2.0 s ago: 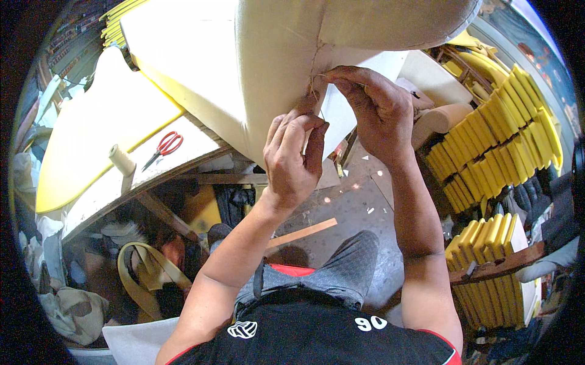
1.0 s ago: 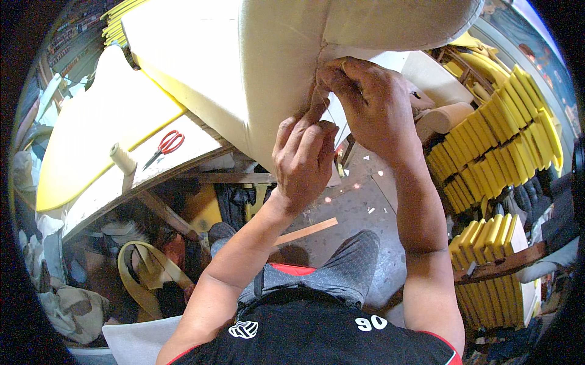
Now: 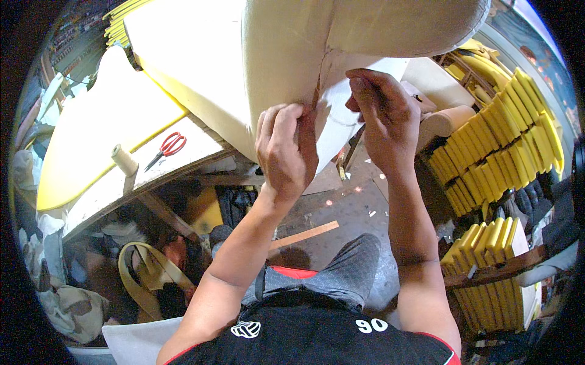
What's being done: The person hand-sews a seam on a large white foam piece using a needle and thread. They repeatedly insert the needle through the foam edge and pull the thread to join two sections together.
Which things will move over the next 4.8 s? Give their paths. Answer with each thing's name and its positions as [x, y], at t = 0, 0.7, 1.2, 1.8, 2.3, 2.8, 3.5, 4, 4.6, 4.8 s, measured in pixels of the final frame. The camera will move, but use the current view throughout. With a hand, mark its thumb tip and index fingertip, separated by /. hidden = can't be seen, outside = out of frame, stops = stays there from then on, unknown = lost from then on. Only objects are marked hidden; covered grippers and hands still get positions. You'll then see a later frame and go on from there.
curved sewing needle: [314, 102] [210, 264] [202, 259] [193, 252] [267, 223] [312, 217] [307, 223] [325, 200] [338, 105] [328, 93]
beige sewing thread: [340, 121] [334, 114] [300, 139] [299, 154] [286, 185] [303, 197] [299, 164] [275, 111] [292, 103] [281, 104]
left hand: [306, 116]/[301, 110] [209, 267]/[207, 267] [209, 318]/[207, 318] [194, 255]/[193, 254] [256, 225]/[260, 217] [281, 209]/[279, 203] [293, 121]/[280, 122] [269, 125]/[272, 119] [272, 117]/[276, 109] [267, 113]/[272, 105]
right hand: [354, 84]/[348, 75] [386, 179]/[389, 140] [302, 149]/[288, 126] [314, 170]/[308, 149] [282, 246]/[277, 224] [317, 228]/[317, 218] [315, 230]/[314, 220] [336, 209]/[332, 200] [365, 127]/[364, 111] [351, 113]/[346, 100]

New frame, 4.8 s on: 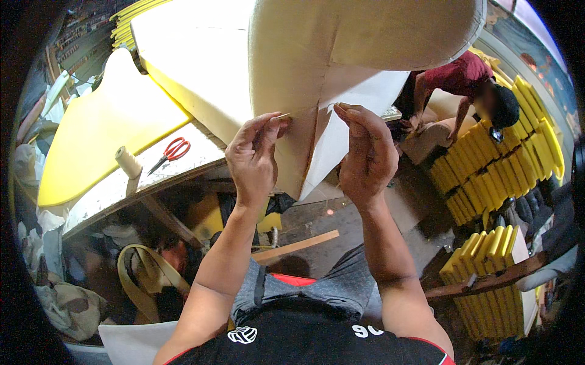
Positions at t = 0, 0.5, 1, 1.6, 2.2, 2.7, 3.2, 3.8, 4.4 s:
curved sewing needle: [334, 104] [327, 103] [326, 104] [323, 103] [323, 99] [320, 105] [324, 101] stops
beige sewing thread: [289, 114] [288, 117] [289, 119] [316, 131] [318, 131] [321, 135] stops
left hand: [275, 122]/[280, 114] [277, 127]/[281, 120] [278, 127]/[281, 121] [312, 155]/[311, 152] [316, 154]/[314, 151] [317, 156]/[316, 150] stops
right hand: [355, 124]/[351, 111] [340, 123]/[341, 114] [337, 123]/[335, 112] [341, 110]/[336, 101] [337, 103]/[334, 95] [328, 95]/[330, 93] [337, 102]/[335, 94] [335, 104]/[333, 95] [340, 103]/[336, 94]

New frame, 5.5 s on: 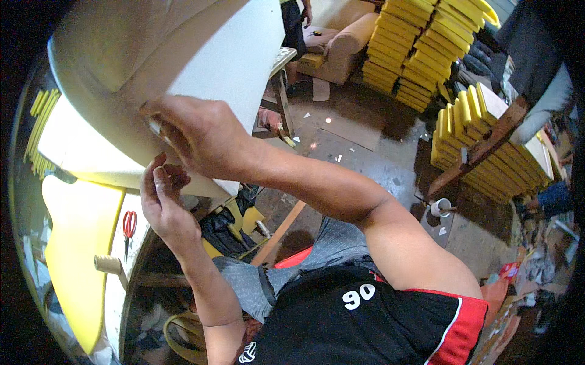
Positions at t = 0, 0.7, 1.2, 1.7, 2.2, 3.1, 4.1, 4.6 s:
curved sewing needle: [142, 111] [135, 110] [162, 162] [215, 215] [211, 280] [215, 303] [234, 196] [188, 116]
beige sewing thread: [157, 146] [152, 142] [153, 142] [257, 193] [241, 132] [222, 154] [248, 217] [210, 163]
left hand: [156, 172]/[163, 157] [149, 159]/[155, 141] [164, 165]/[167, 164] [215, 213]/[217, 215] [218, 283]/[219, 284] [218, 307]/[221, 309] [225, 200]/[221, 196] [193, 138]/[179, 142]
right hand: [164, 129]/[151, 108] [165, 141]/[158, 118] [182, 167]/[170, 150] [289, 224]/[263, 214] [304, 184]/[284, 163] [219, 181]/[198, 173] [253, 207]/[244, 195] [215, 113]/[202, 104]

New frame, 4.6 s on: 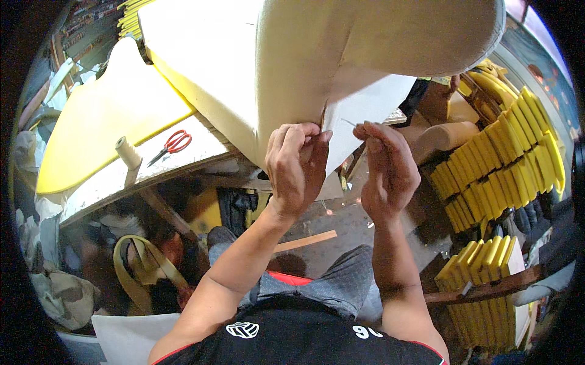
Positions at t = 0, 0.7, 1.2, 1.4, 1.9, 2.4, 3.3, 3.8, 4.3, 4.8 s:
curved sewing needle: [349, 123] [330, 112] [330, 111] [331, 111] [330, 110] [330, 111] [329, 111] [326, 115] [328, 110] [329, 111]
beige sewing thread: [331, 169] [316, 166] stops
right hand: [372, 141]/[367, 125] [356, 127]/[352, 117] [352, 127]/[349, 117] [352, 127]/[349, 118] [349, 125]/[349, 117] [345, 130]/[345, 122] [344, 131]/[342, 124] [347, 117]/[344, 110] [347, 125]/[347, 116] [342, 129]/[343, 123]

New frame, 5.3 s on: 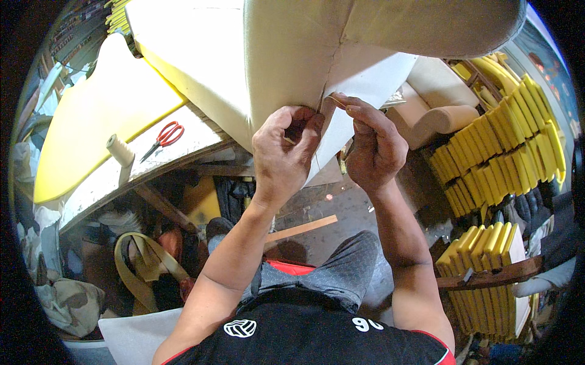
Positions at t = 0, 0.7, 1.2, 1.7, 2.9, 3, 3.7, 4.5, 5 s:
curved sewing needle: [327, 96] [326, 95] [326, 96] [330, 98] [327, 98] [327, 98] [328, 91] [322, 96] [316, 108]
beige sewing thread: [317, 157] [316, 158] [318, 155] [324, 155] [325, 149] [324, 149] [324, 113] [336, 134] [339, 124]
left hand: [314, 124]/[315, 118] [314, 122]/[315, 117] [314, 121]/[315, 119] [313, 122]/[314, 114] [313, 121]/[316, 115] [313, 121]/[317, 115] [316, 122]/[311, 113] [331, 162]/[334, 152] [318, 119]/[307, 113]
right hand: [348, 115]/[348, 108] [343, 113]/[343, 107] [348, 98]/[345, 90] [349, 109]/[349, 100] [349, 106]/[347, 96] [349, 106]/[347, 97] [342, 93]/[344, 89] [338, 94]/[339, 76] [352, 105]/[349, 85]

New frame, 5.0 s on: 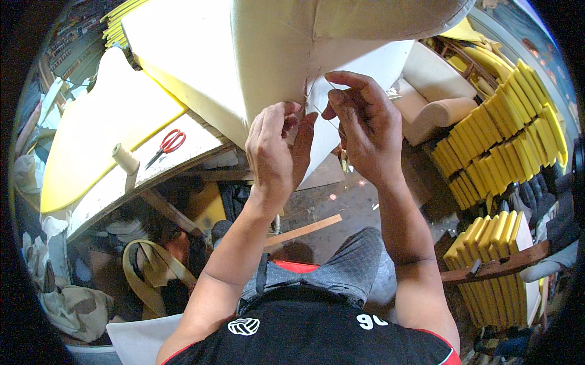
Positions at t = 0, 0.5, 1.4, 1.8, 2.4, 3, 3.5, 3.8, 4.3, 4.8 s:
curved sewing needle: [303, 104] [291, 164] [219, 273] [208, 291] [256, 224] [332, 184] [317, 101] [312, 100] [308, 99] [306, 100]
beige sewing thread: [324, 117] [335, 120] [286, 142] [277, 133] [274, 193] [317, 190] [305, 146] [306, 148] [305, 147] [308, 152]
left hand: [306, 115]/[295, 110] [291, 170]/[286, 173] [211, 307]/[210, 309] [208, 294]/[208, 295] [247, 234]/[252, 226] [300, 159]/[287, 150] [291, 109]/[287, 111] [288, 111]/[287, 108] [288, 111]/[288, 110] [295, 133]/[293, 122]
right hand: [335, 98]/[331, 80] [369, 143]/[355, 124] [288, 156]/[277, 137] [270, 142]/[260, 127] [271, 248]/[265, 225] [349, 191]/[344, 179] [334, 118]/[335, 107] [325, 116]/[326, 106] [321, 118]/[321, 108] [320, 117]/[317, 108]

